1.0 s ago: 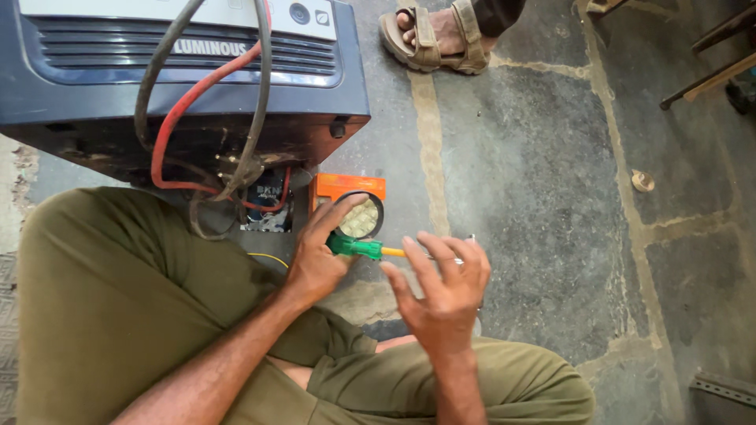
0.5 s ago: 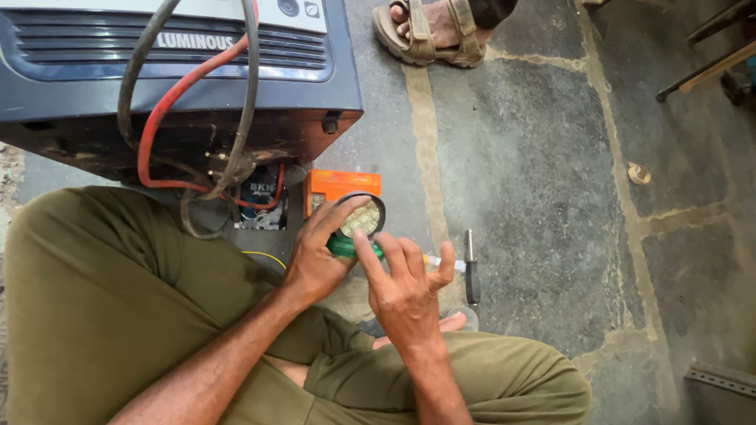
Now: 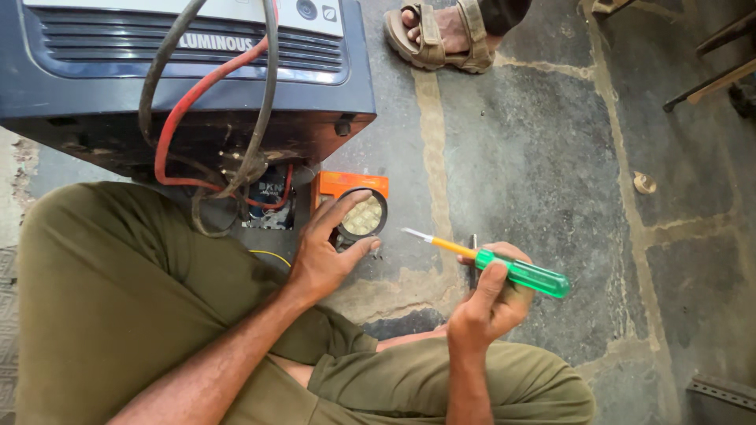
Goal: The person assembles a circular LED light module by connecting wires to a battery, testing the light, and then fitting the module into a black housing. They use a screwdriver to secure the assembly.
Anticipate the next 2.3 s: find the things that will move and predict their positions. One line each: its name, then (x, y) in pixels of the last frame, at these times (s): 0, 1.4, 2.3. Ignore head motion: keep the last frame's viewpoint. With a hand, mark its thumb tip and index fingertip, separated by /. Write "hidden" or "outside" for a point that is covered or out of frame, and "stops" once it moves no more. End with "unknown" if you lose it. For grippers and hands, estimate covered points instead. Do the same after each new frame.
green-handled screwdriver: (487, 260) (440, 261) (438, 267)
right hand: (492, 259)/(496, 247) (442, 267)/(506, 253) (443, 272)/(503, 265)

